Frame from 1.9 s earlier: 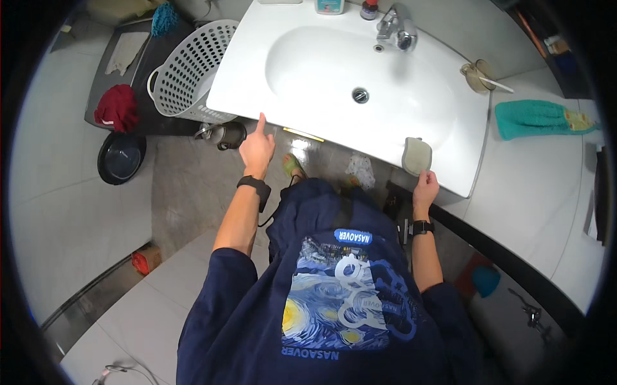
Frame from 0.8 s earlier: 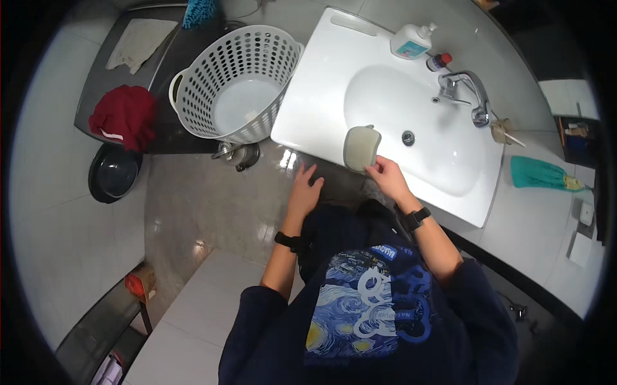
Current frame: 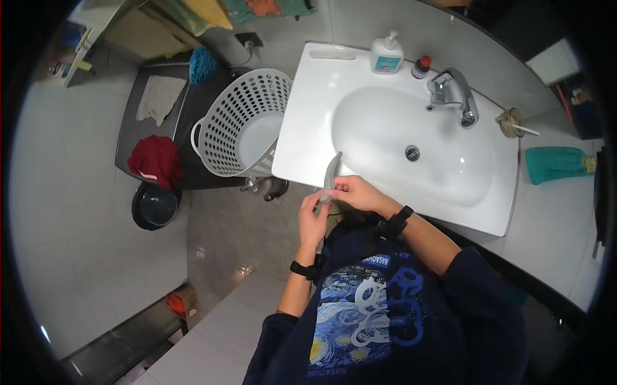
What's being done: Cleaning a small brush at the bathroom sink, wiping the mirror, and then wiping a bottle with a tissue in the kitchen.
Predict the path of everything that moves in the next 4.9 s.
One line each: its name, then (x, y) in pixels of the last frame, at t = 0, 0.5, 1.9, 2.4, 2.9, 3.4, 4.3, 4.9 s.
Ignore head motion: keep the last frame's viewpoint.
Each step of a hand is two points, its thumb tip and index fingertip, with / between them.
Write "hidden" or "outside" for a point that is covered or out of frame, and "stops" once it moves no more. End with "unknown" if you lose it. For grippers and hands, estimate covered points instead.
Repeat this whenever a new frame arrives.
grey oval scrub sponge: (331, 177) (356, 150) (332, 80) stops
left hand: (330, 206)/(322, 192) (332, 154)/(335, 155) (341, 105)/(329, 89) (349, 103)/(335, 84) (308, 174)/(302, 160) (317, 191)/(314, 184) (317, 190)/(315, 187) (312, 186)/(305, 177)
right hand: (330, 194)/(340, 198) (422, 164)/(418, 166) (460, 265)/(456, 264) (463, 260)/(459, 260) (453, 209)/(449, 211) (426, 205)/(426, 202) (413, 192)/(414, 188) (368, 154)/(363, 138)

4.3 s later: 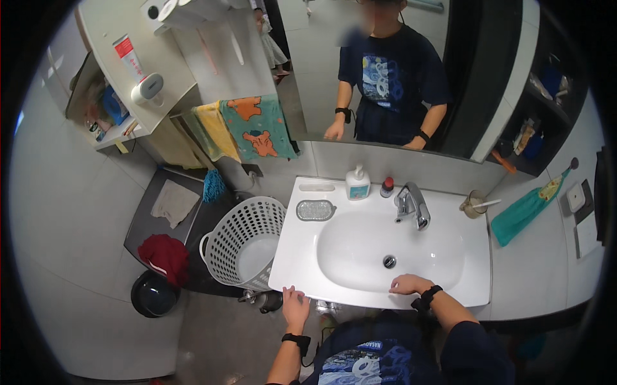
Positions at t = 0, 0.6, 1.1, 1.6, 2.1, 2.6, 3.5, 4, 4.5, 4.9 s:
brown bottle with red cap: (387, 188) (387, 188) (387, 188) hidden hidden hidden (341, 268) (227, 361) (200, 371) (182, 377)
left hand: (305, 298)/(303, 297) (300, 296)/(295, 288) (301, 301)/(294, 291) (299, 296)/(291, 287) (313, 310)/(299, 300) (322, 305)/(317, 298) (335, 313)/(313, 299) (236, 354)/(225, 354) (188, 373)/(181, 371) (183, 377)/(178, 379)
right hand: (390, 293)/(393, 290) (342, 265)/(338, 253) (367, 221)/(368, 213) (379, 194)/(385, 182) (380, 187)/(381, 180) (378, 194)/(380, 183) (344, 263)/(340, 263) (224, 359)/(219, 358) (196, 356)/(190, 357) (185, 363)/(177, 367)

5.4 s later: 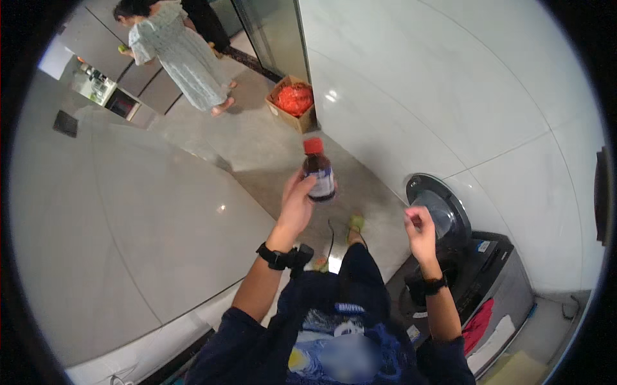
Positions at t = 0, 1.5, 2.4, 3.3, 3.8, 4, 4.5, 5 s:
brown bottle with red cap: (318, 172) (182, 21) (149, 43) (133, 48) (148, 56) (154, 64) (146, 81) (131, 87)
left hand: (311, 179)/(321, 161) (178, 23)/(182, 22) (143, 49)/(150, 41) (128, 53)/(133, 47) (144, 58)/(146, 62) (151, 64)/(152, 70) (147, 88)/(147, 95) (124, 113)/(120, 119)
right hand: (405, 223)/(407, 215) (228, 39)/(225, 38) (199, 49)/(200, 50) (177, 43)/(177, 46) (167, 50)/(167, 52) (152, 58)/(151, 62) (143, 78)/(142, 82) (129, 85)/(127, 88)

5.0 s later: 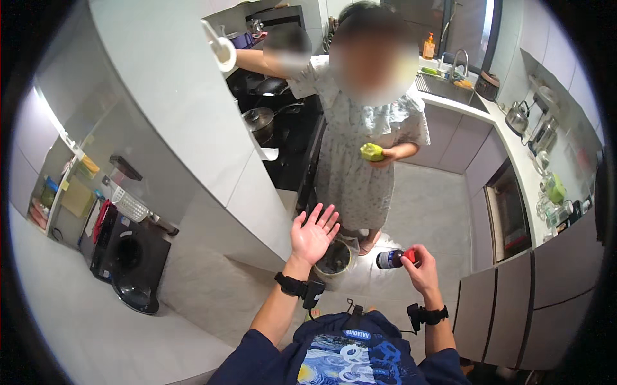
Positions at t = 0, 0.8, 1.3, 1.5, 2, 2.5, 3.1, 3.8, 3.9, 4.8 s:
brown bottle with red cap: (395, 259) (396, 248) (389, 258) (381, 260) (380, 255) (379, 233) (366, 240) (354, 250) (352, 249) (354, 214)
white tissue: hidden (258, 24) (258, 24) (314, 190) (304, 228) (369, 238) (357, 224) (350, 216) (349, 214) (291, 208)
left hand: (305, 213)/(322, 204) (299, 211)/(314, 202) (283, 182)/(310, 176) (269, 161)/(306, 156) (291, 205)/(296, 213) (356, 243)/(364, 232) (351, 227)/(358, 227) (340, 257)/(336, 249) (338, 257)/(337, 248) (278, 214)/(288, 223)
right hand: (403, 258)/(409, 252) (404, 247)/(409, 241) (394, 258)/(399, 253) (387, 259)/(394, 253) (387, 255)/(393, 250) (391, 233)/(395, 222) (380, 232)/(382, 221) (358, 248)/(361, 235) (357, 245)/(361, 232) (361, 215)/(365, 204)

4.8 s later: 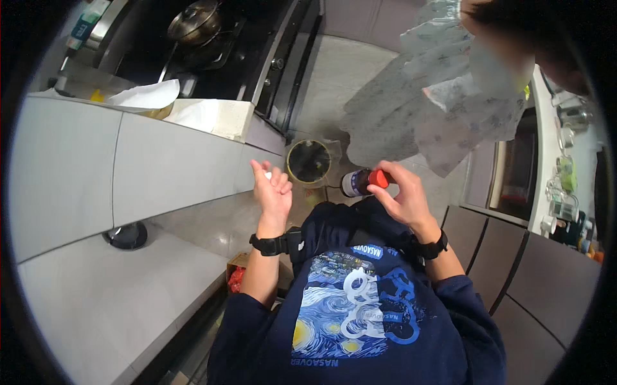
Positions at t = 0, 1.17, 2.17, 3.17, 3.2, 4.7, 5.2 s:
brown bottle with red cap: (363, 182) (396, 157) (398, 153) (450, 153) (452, 154) (458, 138) (468, 100)
white tissue: (269, 176) (323, 189) (304, 148) (471, 94) (475, 97) (453, 58) (456, 53)
left hand: (252, 161)/(268, 173) (300, 175)/(291, 167) (288, 156)/(288, 148) (459, 73)/(472, 85) (462, 76)/(475, 88) (434, 72)/(434, 67) (423, 77)/(423, 76)
right hand: (373, 186)/(382, 168) (407, 159)/(407, 141) (404, 160)/(408, 146) (455, 158)/(461, 148) (456, 160)/(463, 150) (461, 145)/(468, 140) (470, 108)/(477, 105)

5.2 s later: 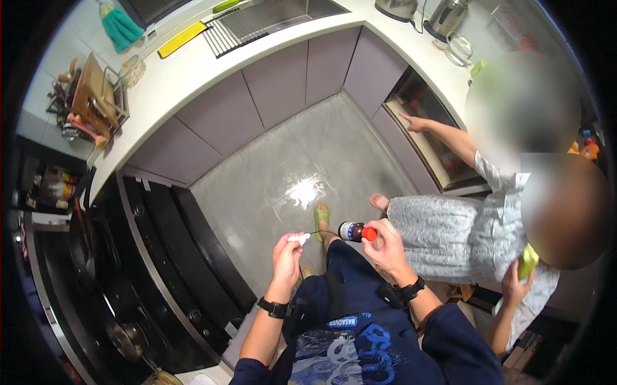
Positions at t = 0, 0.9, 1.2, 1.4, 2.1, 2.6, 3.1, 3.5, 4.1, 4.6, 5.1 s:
brown bottle with red cap: (356, 232) (358, 160) (353, 145) (353, 130) (361, 136) (358, 130) (349, 138) (355, 142) (353, 141) (348, 131) (348, 135)
white tissue: (299, 239) (292, 158) (286, 123) (274, 110) (301, 130) (327, 157) (341, 163) (347, 172) (345, 167) (340, 184) (332, 189)
left hand: (296, 240)/(295, 233) (293, 154)/(298, 157) (284, 115)/(290, 120) (275, 102)/(282, 108) (300, 126)/(303, 130) (326, 154)/(325, 158) (340, 163)/(342, 163) (347, 169)/(347, 175) (343, 166)/(346, 169) (337, 178)/(337, 185) (323, 182)/(322, 186)
right hand: (364, 240)/(369, 226) (365, 167)/(368, 154) (358, 151)/(362, 140) (357, 137)/(361, 126) (363, 142)/(369, 135) (361, 136)/(365, 129) (351, 143)/(354, 136) (357, 147)/(362, 140) (354, 145)/(358, 142) (350, 135)/(355, 131) (351, 139)/(357, 137)

